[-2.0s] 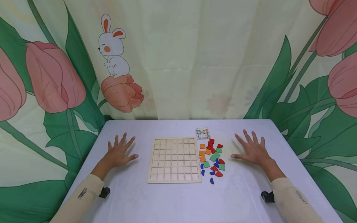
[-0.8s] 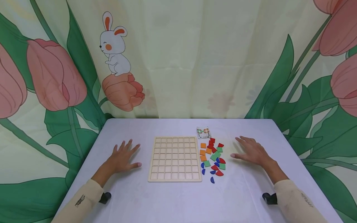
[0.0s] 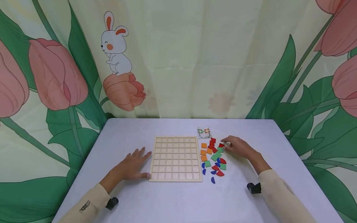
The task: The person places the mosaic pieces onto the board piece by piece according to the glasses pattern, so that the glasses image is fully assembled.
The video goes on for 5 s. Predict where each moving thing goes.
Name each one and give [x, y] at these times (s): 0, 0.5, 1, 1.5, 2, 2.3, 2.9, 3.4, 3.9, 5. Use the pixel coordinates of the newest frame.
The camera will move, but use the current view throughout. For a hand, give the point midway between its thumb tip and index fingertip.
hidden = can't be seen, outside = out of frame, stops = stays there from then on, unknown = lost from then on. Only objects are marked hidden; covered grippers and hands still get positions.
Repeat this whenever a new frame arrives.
red quarter-circle tile: [221, 146] [221, 146] [221, 145] [224, 145] [227, 145] [229, 145] [231, 147] [224, 146] [217, 145] [204, 146]
right hand: [224, 146] [222, 147] [223, 147] [224, 149] [226, 150] [227, 151] [227, 153] [220, 150] [216, 148] [204, 149]

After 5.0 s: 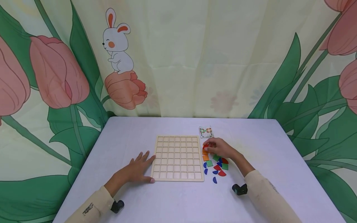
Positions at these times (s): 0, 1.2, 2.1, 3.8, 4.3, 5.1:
red quarter-circle tile: [206, 146] [196, 142] stops
right hand: [206, 149] [196, 144] [195, 145] [209, 150] stops

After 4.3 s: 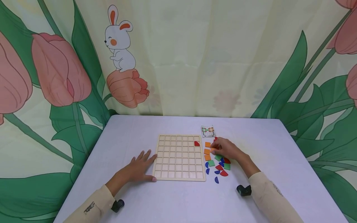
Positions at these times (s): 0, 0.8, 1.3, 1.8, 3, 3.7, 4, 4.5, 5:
orange square tile: [213, 150] [213, 148] [211, 148] [208, 147] [197, 142] [192, 142] stops
right hand: [213, 151] [211, 151] [209, 151] [207, 148] [197, 143] [193, 143] stops

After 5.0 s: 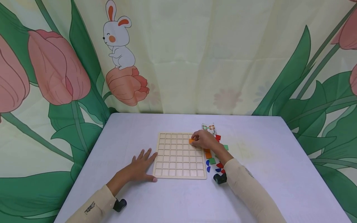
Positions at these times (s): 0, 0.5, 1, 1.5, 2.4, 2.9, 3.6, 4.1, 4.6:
red quarter-circle tile: [219, 137] [219, 137] [219, 137] [218, 137] [220, 136] [222, 137] [211, 138] [201, 140] [192, 140]
right hand: [193, 142] [197, 138] [214, 134] [220, 137] [220, 138] [222, 140] [212, 140] [203, 142] [193, 141]

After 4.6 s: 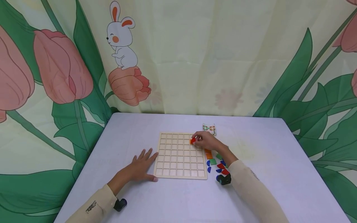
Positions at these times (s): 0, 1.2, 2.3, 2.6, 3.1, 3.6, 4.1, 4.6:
right hand: [195, 142] [190, 142] [207, 142] [210, 143] [209, 144] [210, 144] [209, 144] [204, 146]

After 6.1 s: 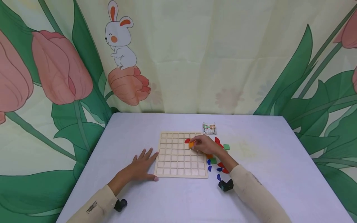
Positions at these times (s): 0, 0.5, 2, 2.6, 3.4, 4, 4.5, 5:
right hand: [193, 146] [189, 148] [189, 146] [210, 138] [220, 138] [219, 140] [218, 142] [218, 143]

